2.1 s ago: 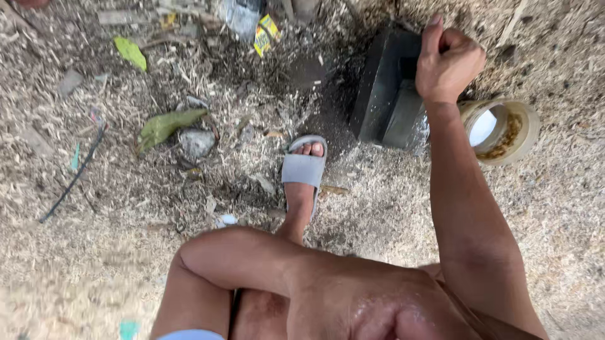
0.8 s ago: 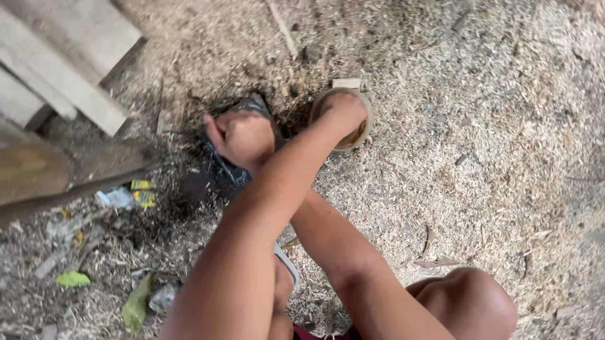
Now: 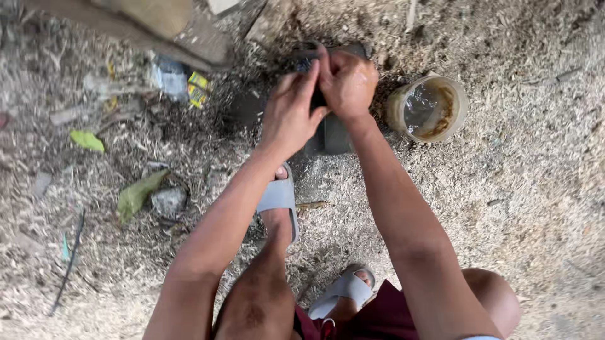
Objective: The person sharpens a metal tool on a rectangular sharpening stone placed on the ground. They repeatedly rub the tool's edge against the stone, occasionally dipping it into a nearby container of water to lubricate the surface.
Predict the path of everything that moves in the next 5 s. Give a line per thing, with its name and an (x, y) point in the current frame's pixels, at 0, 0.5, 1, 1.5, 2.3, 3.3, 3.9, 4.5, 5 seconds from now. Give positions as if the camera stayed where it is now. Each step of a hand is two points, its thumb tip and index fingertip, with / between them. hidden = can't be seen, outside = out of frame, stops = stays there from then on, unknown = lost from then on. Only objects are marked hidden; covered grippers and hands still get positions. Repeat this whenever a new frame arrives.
dark flat metal blade: (319, 93) (284, 81) hidden hidden hidden hidden hidden hidden hidden
left hand: (321, 124)/(311, 70) (298, 122)/(290, 120) (291, 128)/(283, 129) (294, 131)/(288, 129) (293, 130)/(290, 123) (295, 152)/(293, 145) (289, 127)/(285, 128) (298, 176)/(295, 171) (289, 149)/(285, 147)
right hand: (319, 63)/(328, 85) (289, 61)/(303, 85) (287, 80)/(300, 90) (290, 90)/(301, 97) (294, 86)/(297, 86) (291, 111)/(300, 127) (285, 72)/(295, 91) (294, 127)/(302, 143) (291, 108)/(299, 122)

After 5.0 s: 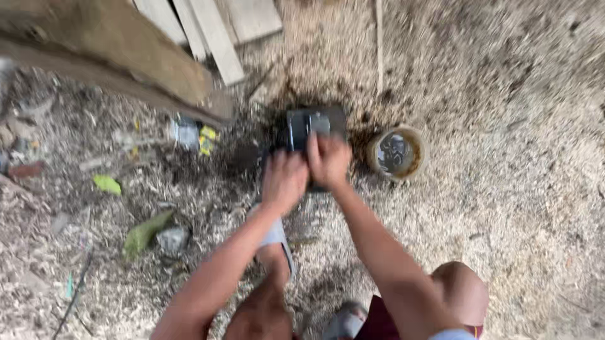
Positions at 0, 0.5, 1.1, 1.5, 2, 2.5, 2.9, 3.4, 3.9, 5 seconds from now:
dark flat metal blade: hidden hidden hidden hidden (318, 187) hidden hidden hidden (313, 121) hidden
left hand: (304, 173)/(301, 170) (306, 137)/(303, 140) (310, 166)/(313, 159) (315, 156)/(315, 146) (312, 180)/(319, 165) (311, 181)/(314, 173) (313, 196)/(317, 191) (309, 167)/(309, 168) (308, 150)/(306, 154) (311, 179)/(311, 177)
right hand: (310, 137)/(316, 149) (317, 97)/(321, 111) (322, 126)/(328, 126) (325, 116)/(329, 130) (324, 138)/(327, 144) (320, 147)/(323, 157) (322, 153)/(326, 170) (326, 134)/(333, 152) (322, 118)/(325, 137) (319, 144)/(325, 160)

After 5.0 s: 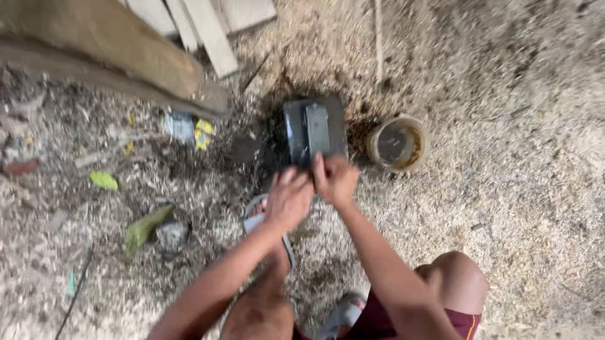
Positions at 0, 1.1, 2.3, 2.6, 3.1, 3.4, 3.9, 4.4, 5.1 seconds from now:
dark flat metal blade: hidden hidden (317, 140) (319, 129) (320, 124) (322, 126) (327, 129) (327, 147) (335, 202)
left hand: (308, 179)/(308, 176) (323, 155)/(320, 152) (314, 156)/(311, 160) (318, 151)/(316, 149) (318, 153)/(314, 155) (320, 160)/(317, 162) (322, 149)/(323, 144) (325, 170)/(323, 147) (323, 193)/(329, 175)
right hand: (315, 144)/(322, 159) (337, 119)/(340, 131) (325, 122)/(330, 143) (326, 112)/(328, 124) (327, 114)/(330, 132) (332, 124)/(339, 142) (336, 110)/(343, 130) (330, 163)/(330, 146) (334, 198)/(339, 182)

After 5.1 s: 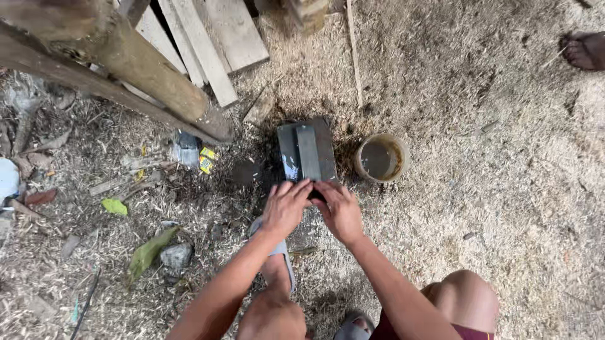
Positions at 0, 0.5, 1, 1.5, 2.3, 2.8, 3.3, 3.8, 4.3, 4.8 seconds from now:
dark flat metal blade: (315, 194) (316, 190) (312, 158) (307, 134) (311, 159) (311, 131) (312, 129) (312, 161) (313, 193) (312, 191)
left hand: (304, 188)/(309, 172) (309, 184)/(313, 170) (305, 165)/(306, 146) (305, 151)/(302, 138) (305, 172)/(306, 156) (302, 151)/(305, 135) (307, 154)/(305, 143) (304, 167)/(307, 150) (309, 190)/(309, 175) (302, 190)/(306, 172)
right hand: (312, 187)/(315, 171) (316, 181)/(317, 164) (316, 161)/(312, 145) (313, 148)/(308, 133) (314, 167)/(312, 151) (314, 145)/(314, 130) (316, 146)/(311, 131) (318, 168)/(313, 148) (310, 186)/(310, 168) (309, 181)/(309, 162)

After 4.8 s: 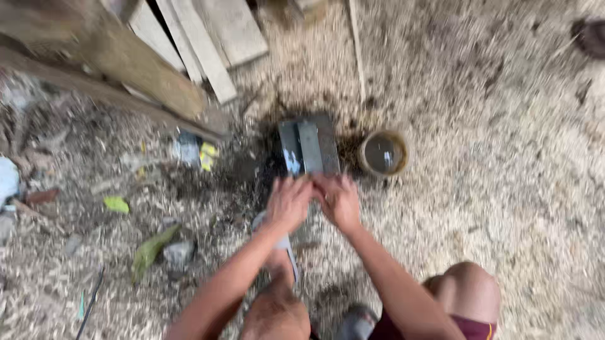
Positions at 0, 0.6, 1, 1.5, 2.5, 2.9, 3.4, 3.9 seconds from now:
dark flat metal blade: (316, 188) (312, 121) (315, 120) (313, 114) (319, 179) (318, 171) (322, 185) (319, 162)
left hand: (306, 186)/(310, 168) (310, 144)/(312, 122) (307, 144)/(313, 125) (305, 136)/(307, 114) (309, 177)/(309, 156) (303, 171)/(309, 149) (309, 183)/(314, 163) (304, 173)/(311, 150)
right hand: (313, 177)/(313, 158) (316, 143)/(317, 126) (321, 146)/(322, 132) (319, 135)/(319, 120) (320, 178)/(319, 162) (320, 166)/(315, 149) (318, 179)/(319, 164) (318, 166)/(320, 146)

